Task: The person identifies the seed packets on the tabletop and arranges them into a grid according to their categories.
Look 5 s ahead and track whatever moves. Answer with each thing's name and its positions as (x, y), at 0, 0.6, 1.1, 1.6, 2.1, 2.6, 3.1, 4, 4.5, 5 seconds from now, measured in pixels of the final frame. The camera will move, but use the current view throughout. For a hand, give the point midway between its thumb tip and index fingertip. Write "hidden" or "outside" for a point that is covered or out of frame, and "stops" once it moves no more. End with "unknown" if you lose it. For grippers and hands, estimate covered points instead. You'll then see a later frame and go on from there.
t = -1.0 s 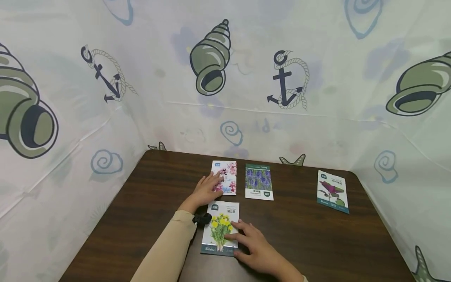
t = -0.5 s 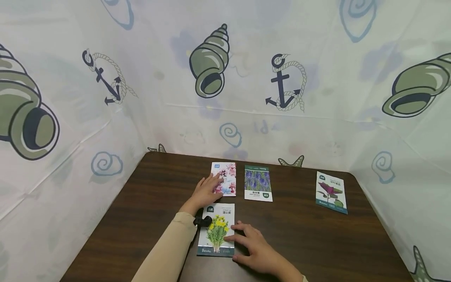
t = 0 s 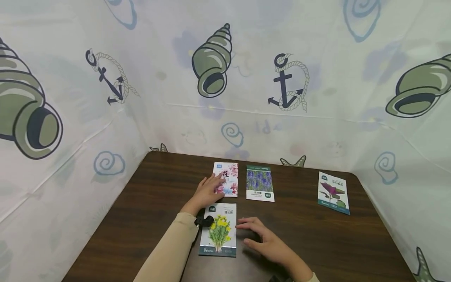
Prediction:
white seed packet with purple leaf picture: (333, 193) (333, 193) (333, 193) (333, 193) (333, 193) (333, 193) (332, 192) (331, 191) (322, 193) (317, 198)
right hand: (235, 232) (260, 209) (283, 198) (298, 194) (319, 193) (337, 195) (333, 196) (326, 197) (322, 198) (314, 201)

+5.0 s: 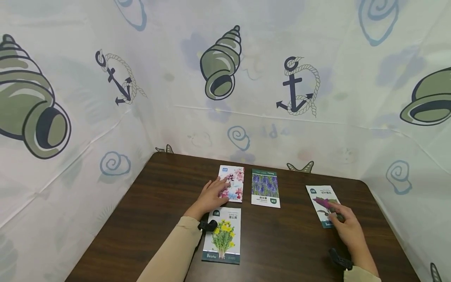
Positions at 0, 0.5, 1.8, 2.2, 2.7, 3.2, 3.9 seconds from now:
white seed packet with purple leaf picture: (326, 206) (324, 210) (318, 218) (314, 226) (308, 231) (301, 235) (280, 241)
right hand: (322, 208) (319, 212) (307, 219) (303, 226) (298, 227) (290, 231) (271, 238)

